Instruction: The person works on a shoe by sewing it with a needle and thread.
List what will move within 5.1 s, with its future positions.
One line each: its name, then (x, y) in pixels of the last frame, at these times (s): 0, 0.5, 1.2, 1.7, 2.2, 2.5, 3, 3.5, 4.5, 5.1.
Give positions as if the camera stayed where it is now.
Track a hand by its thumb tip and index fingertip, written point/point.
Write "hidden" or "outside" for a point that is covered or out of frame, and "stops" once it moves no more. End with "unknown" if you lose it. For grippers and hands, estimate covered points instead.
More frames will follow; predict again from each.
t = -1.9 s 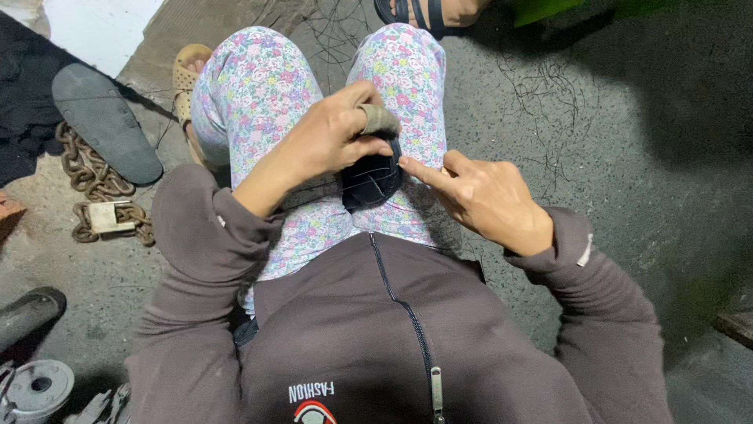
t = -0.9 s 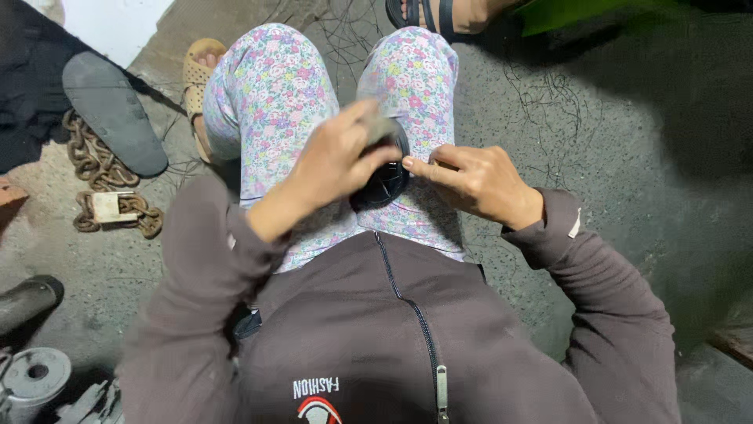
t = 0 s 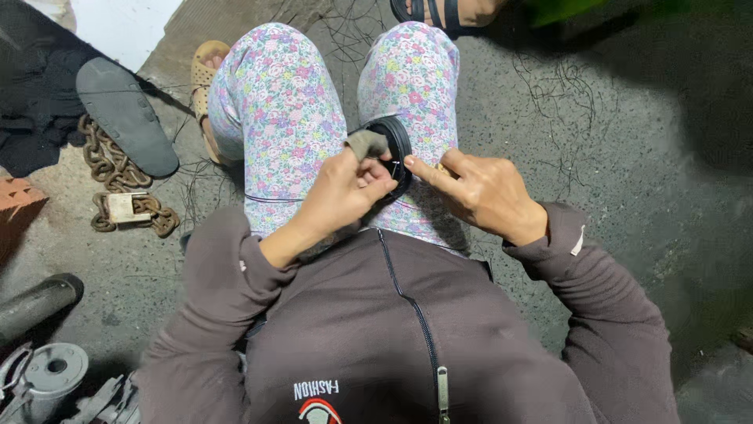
black slide sandal: (387, 153) (391, 163) (386, 156) (386, 156) (391, 160) (384, 163) (384, 163) (384, 163) (384, 191) (393, 180)
wooden-handled sewing awl: (440, 167) (490, 186) (432, 219) (504, 189) (588, 153) (438, 160) (448, 168) (441, 156) (458, 200) (435, 191)
black sewing thread: (282, 199) (428, 176) (302, 183) (423, 164) (429, 171) (394, 184) (383, 181) (397, 155) (466, 169) (337, 181)
left hand: (389, 184)/(388, 153) (388, 150)/(386, 127) (404, 184)/(397, 184) (380, 174)/(380, 178) (362, 175)/(384, 163) (383, 181)/(390, 176) (326, 183)/(326, 183) outside/(399, 4) (355, 212)/(348, 233) (302, 207)/(295, 192)
right hand: (437, 178)/(408, 161) (486, 205)/(456, 167) (409, 216)/(402, 205) (492, 178)/(470, 168) (600, 145)/(597, 125) (423, 167)/(420, 149) (424, 179)/(422, 174) (408, 173)/(414, 172) (435, 194)/(442, 167) (408, 190)/(422, 159)

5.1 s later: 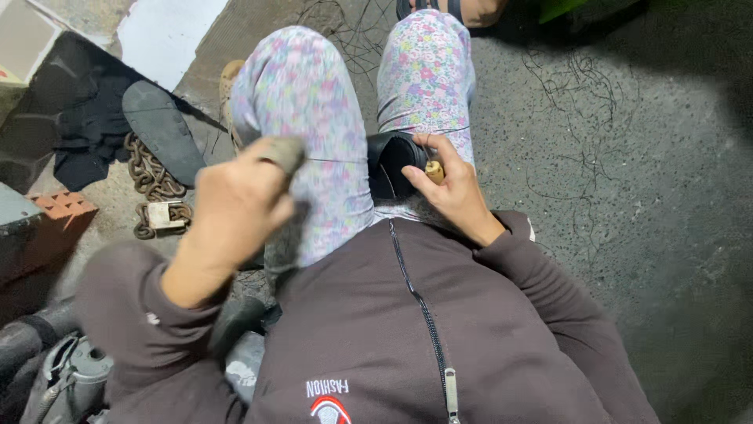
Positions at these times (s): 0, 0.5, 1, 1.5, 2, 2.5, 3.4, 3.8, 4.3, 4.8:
black slide sandal: (394, 165) (389, 158) (383, 160) (383, 160) (386, 159) (385, 159) (381, 149) (381, 149) (391, 154) (387, 153)
wooden-handled sewing awl: (434, 171) (443, 155) (460, 154) (442, 181) (440, 178) (449, 177) (431, 166) (431, 169) (446, 175) (466, 201)
black sewing thread: (335, 160) (340, 176) (307, 139) (315, 157) (271, 154) (271, 154) (279, 160) (285, 181) (289, 180) (299, 163)
left hand: (300, 180)/(293, 165) (301, 207)/(305, 184) (228, 83)/(227, 83) (262, 96)/(261, 82) (393, 150)/(381, 121) (407, 148)/(369, 126) (378, 184)/(360, 178) (396, 173)/(401, 168) (393, 174)/(394, 154) (376, 185)/(381, 186)
right hand: (408, 171)/(419, 140) (419, 173)/(412, 124) (457, 162)/(443, 131) (437, 189)/(419, 165) (434, 187)/(412, 166) (448, 185)/(414, 164) (432, 173)/(410, 167) (432, 176)/(412, 168) (453, 193)/(418, 170) (441, 212)/(445, 184)

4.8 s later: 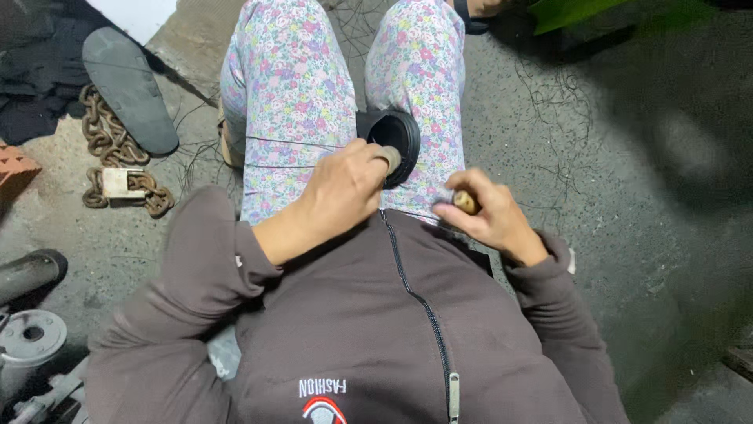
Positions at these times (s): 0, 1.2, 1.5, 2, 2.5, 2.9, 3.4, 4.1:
black slide sandal: (392, 141) (392, 141) (392, 143) (375, 128) (375, 128) (375, 128) (375, 128) (388, 144)
wooden-handled sewing awl: (464, 200) hidden hidden (454, 157) (448, 156) (488, 167) (449, 176) (459, 166)
black sewing thread: (294, 144) (292, 145) (429, 164) (378, 162) (378, 157) (271, 147) (308, 117) (275, 105)
left hand: (374, 175)/(379, 177) (376, 164)/(375, 166) (379, 161)/(390, 146) (372, 140)/(367, 137) outside/(422, 9) (419, 164)/(431, 161) (152, 55)/(103, 39) (407, 141)/(378, 121)
right hand: (437, 209)/(444, 181) (592, 178)/(621, 185) (650, 215)/(631, 189) (422, 161)/(432, 153) (417, 166)/(418, 170) (446, 171)/(444, 167) (448, 181)/(428, 158) (452, 173)/(422, 152)

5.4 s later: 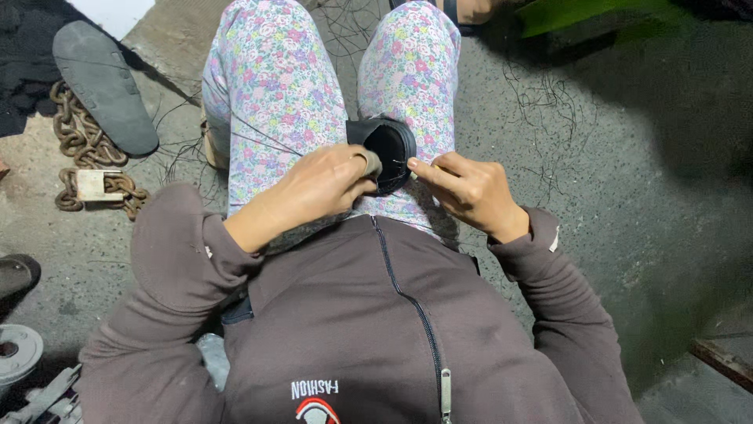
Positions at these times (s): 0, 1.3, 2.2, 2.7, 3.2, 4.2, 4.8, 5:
wooden-handled sewing awl: (435, 168) (479, 208) (418, 194) hidden hidden (448, 157) (475, 170) (510, 183)
black sewing thread: (268, 137) (432, 178) (282, 143) (283, 147) (423, 166) (384, 147) (292, 102) (310, 112)
left hand: (369, 181)/(362, 184) (384, 151)/(384, 149) (390, 174)/(390, 178) (382, 177)/(379, 184) (367, 172)/(383, 164) outside/(401, 10) (396, 176)/(392, 178) (207, 32)/(236, 61)
right hand: (431, 175)/(411, 168) (457, 213)/(455, 184) (416, 200)/(407, 184) (455, 194)/(451, 189) (608, 227)/(573, 183) (418, 172)/(414, 173) (443, 178)/(440, 173) (485, 185)/(469, 158)

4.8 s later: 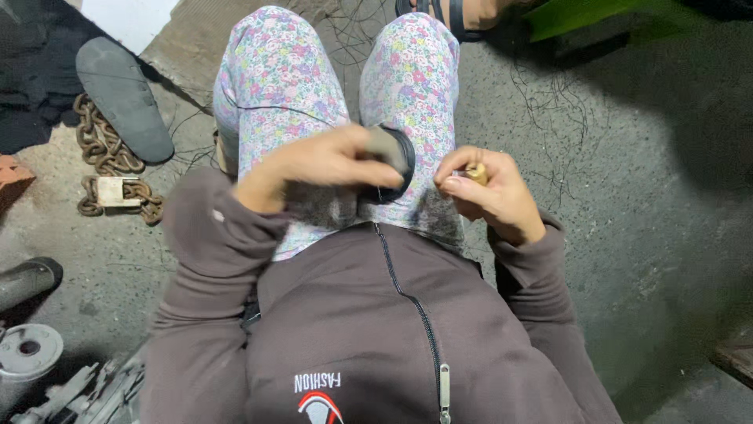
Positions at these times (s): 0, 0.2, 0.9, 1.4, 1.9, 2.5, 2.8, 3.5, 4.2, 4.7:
wooden-handled sewing awl: (474, 174) (508, 187) (443, 182) (450, 172) (441, 172) (434, 169) (433, 168) (484, 179) (458, 199) (428, 194)
black sewing thread: (294, 111) (311, 120) (338, 154) (263, 130) (263, 130) (269, 135) (387, 187) (424, 172) (300, 160) (290, 158)
left hand: (394, 181)/(391, 183) (212, 47)/(241, 73) (333, 100)/(329, 77) (403, 154)/(377, 139) (407, 160)/(374, 137) (388, 171)/(366, 168) (385, 186)/(390, 186) (398, 176)/(399, 151) (390, 197)/(390, 187) (393, 179)/(390, 185)
right hand: (442, 182)/(439, 178) (484, 189)/(467, 162) (445, 187)/(418, 167) (445, 179)/(414, 164) (443, 182)/(415, 172) (433, 180)/(413, 172) (434, 178)/(415, 170) (480, 196)/(440, 173) (425, 197)/(427, 191) (428, 202)/(421, 185)

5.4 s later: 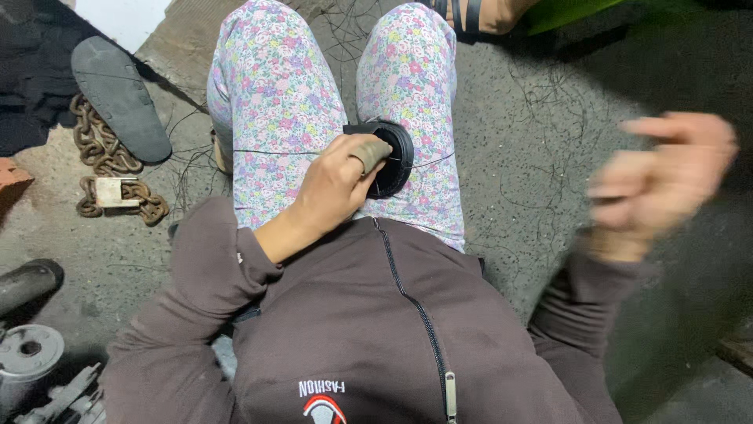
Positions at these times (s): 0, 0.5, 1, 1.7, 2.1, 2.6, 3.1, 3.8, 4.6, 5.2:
black slide sandal: (387, 155) (378, 159) (378, 159) (376, 166) (375, 178) (382, 159) (382, 159) (388, 152) stops
wooden-handled sewing awl: (435, 169) (440, 155) (442, 153) (425, 165) (416, 191) (444, 182) (453, 161) (429, 197) (438, 187) (422, 181)
black sewing thread: (431, 161) (377, 184) (367, 168) (376, 108) (368, 152) (301, 162) (378, 170) (301, 74) stops
left hand: (382, 164)/(388, 148) (374, 177)/(383, 174) outside outside/(358, 22) (359, 97)/(350, 76) (212, 155)/(189, 144) (391, 128)/(391, 128) (396, 195)/(401, 147) (403, 187)/(388, 159) (398, 187)/(401, 147)
right hand: (702, 143)/(675, 128) (418, 160)/(422, 155) (411, 168)/(415, 167) (401, 169)/(393, 146) (394, 194)/(394, 166) (415, 191)/(418, 183) (436, 158)/(432, 123) (425, 203)/(405, 178) (432, 197)/(405, 175) (413, 190)/(401, 177)

